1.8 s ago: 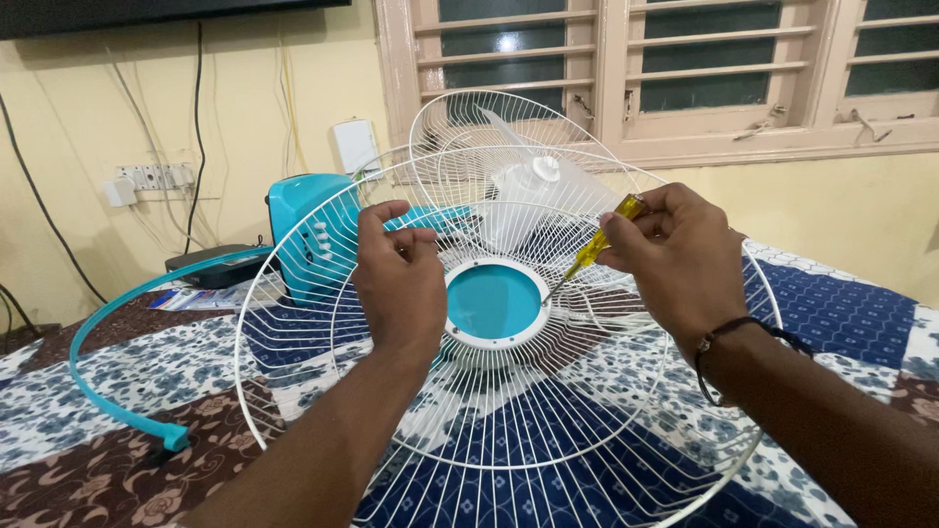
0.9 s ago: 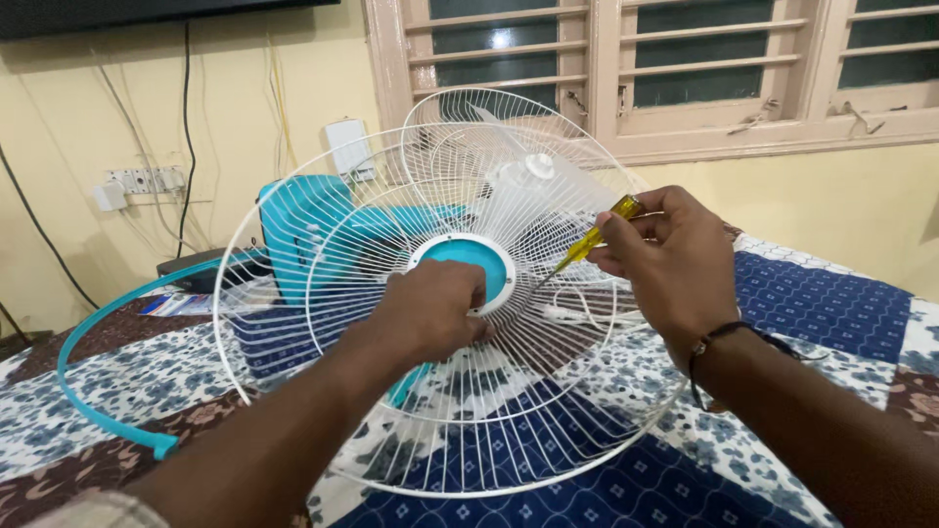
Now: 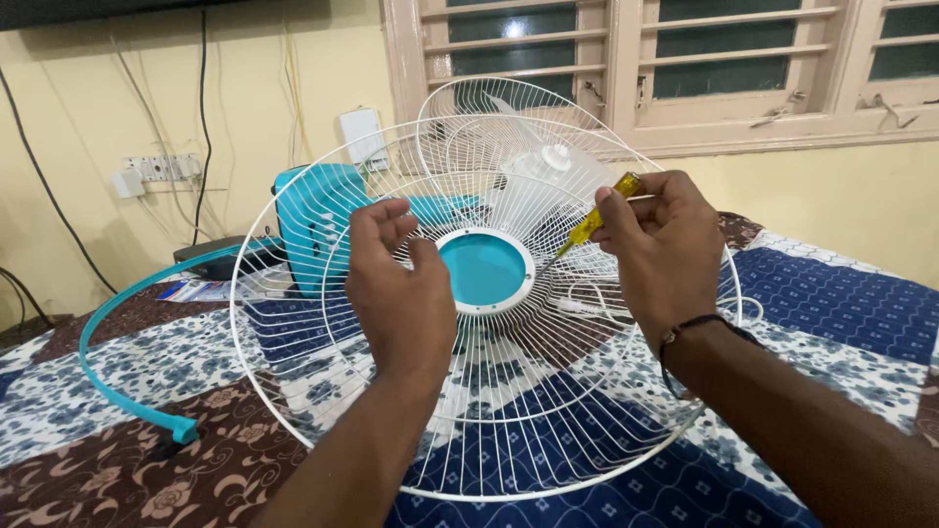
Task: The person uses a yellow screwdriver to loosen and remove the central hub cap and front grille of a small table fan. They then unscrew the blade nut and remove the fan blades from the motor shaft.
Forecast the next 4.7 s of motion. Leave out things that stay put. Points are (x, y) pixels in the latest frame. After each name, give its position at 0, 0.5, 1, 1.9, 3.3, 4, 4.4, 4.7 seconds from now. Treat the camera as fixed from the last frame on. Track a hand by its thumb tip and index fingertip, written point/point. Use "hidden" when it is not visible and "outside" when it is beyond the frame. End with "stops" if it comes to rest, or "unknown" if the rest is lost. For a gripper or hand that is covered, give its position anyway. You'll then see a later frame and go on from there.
yellow screwdriver: (590, 223) (575, 227) (575, 226) (547, 233) (554, 246) (545, 235) (594, 207) (589, 205)
left hand: (417, 243)/(403, 212) (440, 252)/(423, 214) (456, 269)/(447, 230) (540, 261)/(539, 244) (538, 269)/(540, 223) (530, 257)/(531, 238) (521, 274)/(498, 231) (474, 274)/(470, 231)
right hand: (605, 190)/(619, 193) (589, 197)/(604, 197) (587, 207)/(604, 204) (562, 233)/(530, 210) (553, 254)/(552, 247) (578, 196)/(587, 204) (620, 166)/(610, 188) (608, 163)/(610, 179)

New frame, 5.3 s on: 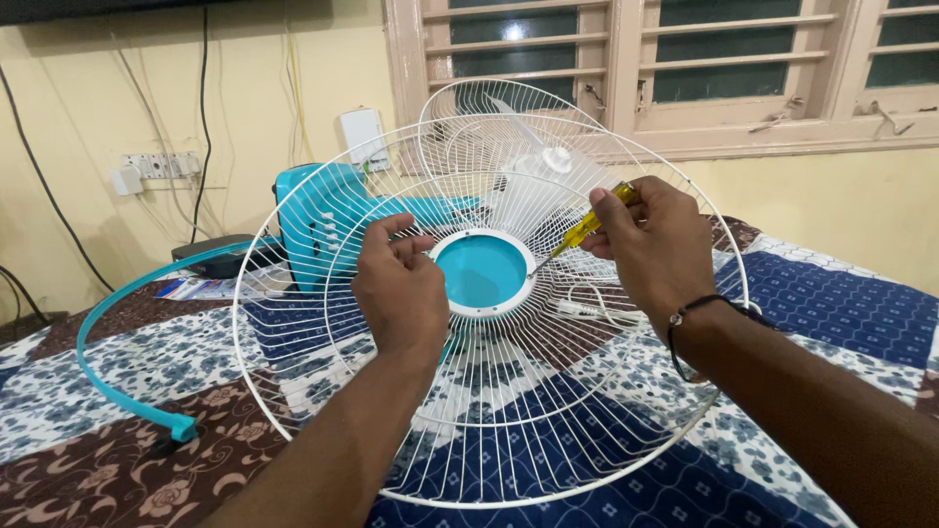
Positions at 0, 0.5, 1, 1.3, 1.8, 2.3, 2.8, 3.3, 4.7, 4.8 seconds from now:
yellow screwdriver: (584, 227) (542, 225) (553, 232) (562, 245) (597, 191) (563, 210) (580, 221) (582, 229) (547, 228) (551, 237)
left hand: (412, 260)/(407, 223) (497, 265)/(489, 213) (539, 263)/(535, 261) (536, 271)/(536, 245) (473, 256)/(462, 201) (520, 245)/(524, 230) (522, 268)/(511, 224) (421, 274)/(409, 225) (543, 263)/(531, 261) (549, 269)/(539, 261)
right hand: (600, 197)/(604, 211) (549, 212)/(517, 203) (538, 260)/(544, 209) (565, 235)/(568, 231) (627, 159)/(638, 169) (635, 176)/(601, 217) (605, 183)/(593, 202) (600, 200)/(603, 206) (540, 256)/(542, 223) (532, 239)/(541, 236)

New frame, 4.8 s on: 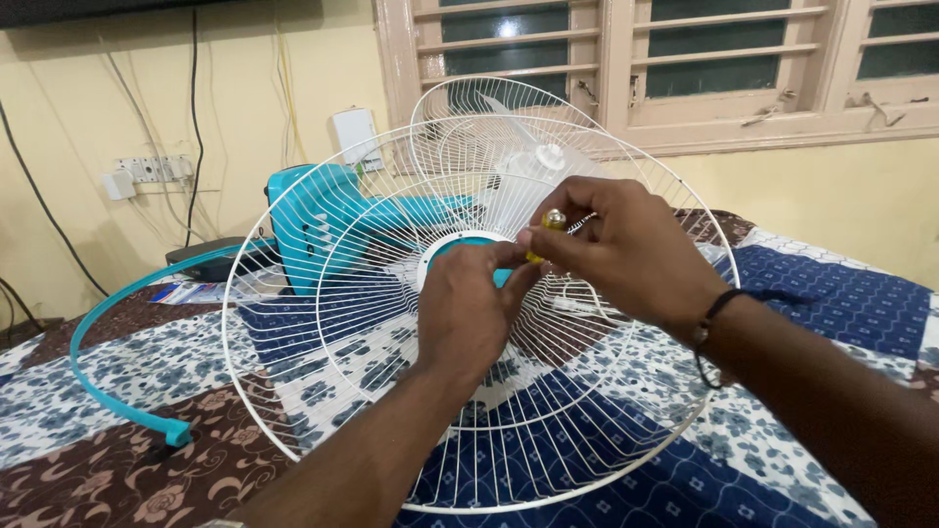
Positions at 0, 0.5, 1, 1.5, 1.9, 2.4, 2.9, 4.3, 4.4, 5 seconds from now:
yellow screwdriver: (544, 238) (546, 227) (598, 219) (593, 243) (591, 244) (578, 241) (530, 226) (686, 221) (767, 207) (689, 356)
left hand: (543, 270)/(533, 261) (413, 251)/(407, 212) (407, 255)/(388, 211) (427, 261)/(415, 213) (427, 261)/(412, 215) (424, 262)/(412, 219) (515, 277)/(500, 227) (546, 324)/(510, 279) (548, 320)/(509, 273) (536, 312)/(498, 261)
right hand: (526, 240)/(535, 237) (550, 217)/(536, 213) (632, 190)/(626, 205) (614, 215)/(624, 224) (610, 216)/(619, 226) (594, 212)/(608, 216) (523, 223)/(505, 229) (738, 241)/(732, 257) (800, 228)/(796, 242) (698, 370)/(728, 375)

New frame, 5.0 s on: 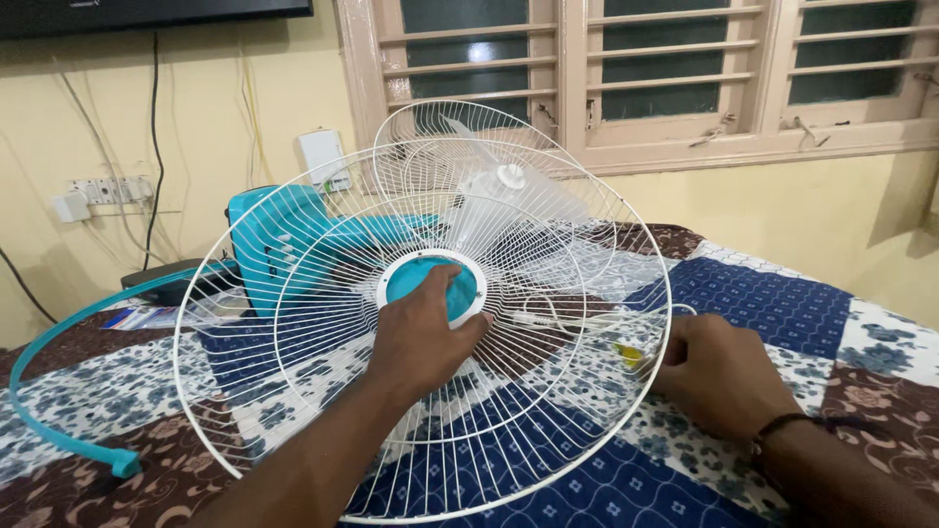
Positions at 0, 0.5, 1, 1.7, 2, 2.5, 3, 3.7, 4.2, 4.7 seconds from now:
left hand: (490, 320)/(455, 272) (489, 323)/(449, 269) (348, 247)/(327, 220) (366, 250)/(350, 217) (380, 255)/(366, 221) (390, 253)/(355, 203) (421, 214)/(406, 172) (523, 334)/(479, 268) (541, 339)/(495, 277) (537, 339)/(493, 282)
right hand: (643, 369)/(670, 373) (643, 236)/(647, 233) (472, 264)/(494, 268) (479, 288)/(495, 291) (480, 291)/(485, 291) (512, 318)/(512, 313) (491, 365)/(499, 365) (566, 262)/(567, 273) (640, 328)/(648, 335) (655, 343)/(659, 346)

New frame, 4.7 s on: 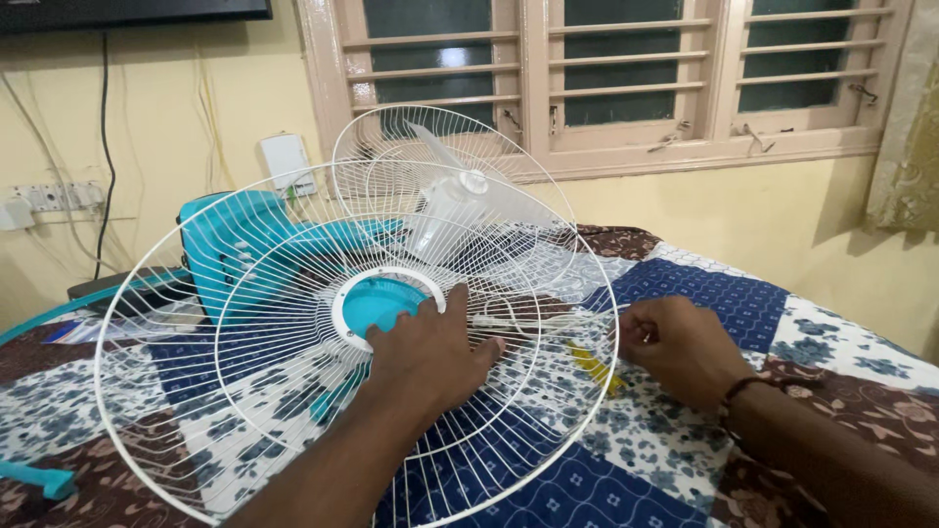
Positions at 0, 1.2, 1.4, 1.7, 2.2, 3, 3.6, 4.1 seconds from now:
yellow screwdriver: (593, 368) (593, 368) (593, 368) (593, 368) (593, 368) (646, 313) (487, 264) (444, 307)
left hand: (498, 346)/(455, 289) (465, 330)/(412, 267) (425, 295)/(388, 249) (423, 285)/(404, 243) (480, 369)/(459, 298) (452, 347)/(432, 277) (430, 310)/(396, 250) (284, 269)/(282, 239)
right hand: (616, 345)/(620, 348) (505, 286)/(508, 286) (478, 327)/(485, 321) (467, 350)/(477, 345) (655, 299)/(657, 286) (669, 298)/(671, 301) (521, 234)/(519, 248) (481, 281)/(473, 283)

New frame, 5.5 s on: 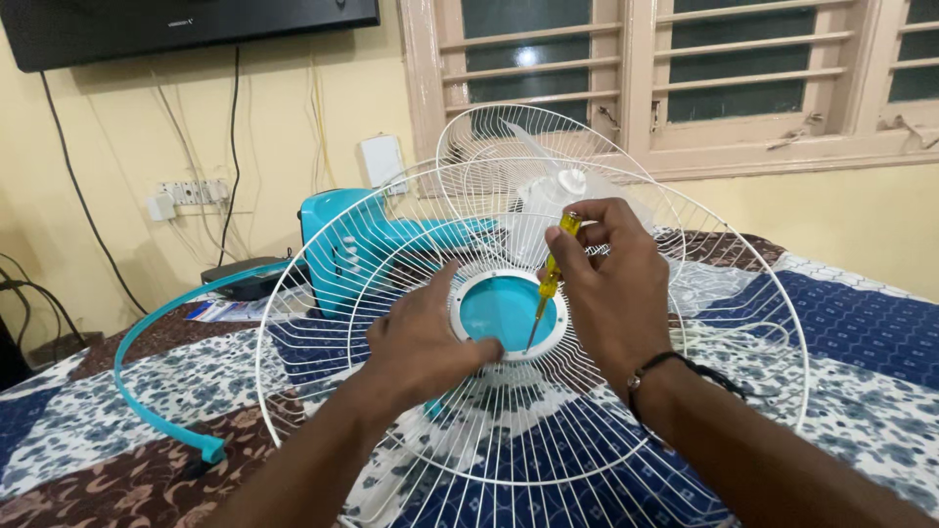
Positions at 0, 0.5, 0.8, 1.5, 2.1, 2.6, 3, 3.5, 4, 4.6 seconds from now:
yellow screwdriver: (552, 273) (537, 240) (522, 240) (492, 272) (489, 276) (477, 277) (490, 272) (499, 284) (478, 272) (498, 257)
left hand: (501, 358)/(444, 266) (454, 306)/(440, 241) (476, 367)/(470, 259) (379, 261)/(382, 236) (367, 269)/(360, 246) (437, 286)/(441, 238) (491, 312)/(495, 296) (500, 312)/(496, 283) (429, 299)/(415, 229) (489, 287)/(509, 273)
right hand: (553, 231)/(568, 219) (541, 195)/(557, 184) (531, 199)/(545, 186) (494, 239)/(502, 218) (489, 247)/(499, 225) (476, 256)/(464, 230) (503, 232)/(535, 145) (489, 258)/(491, 247) (478, 257)/(441, 182) (494, 264)/(471, 154)

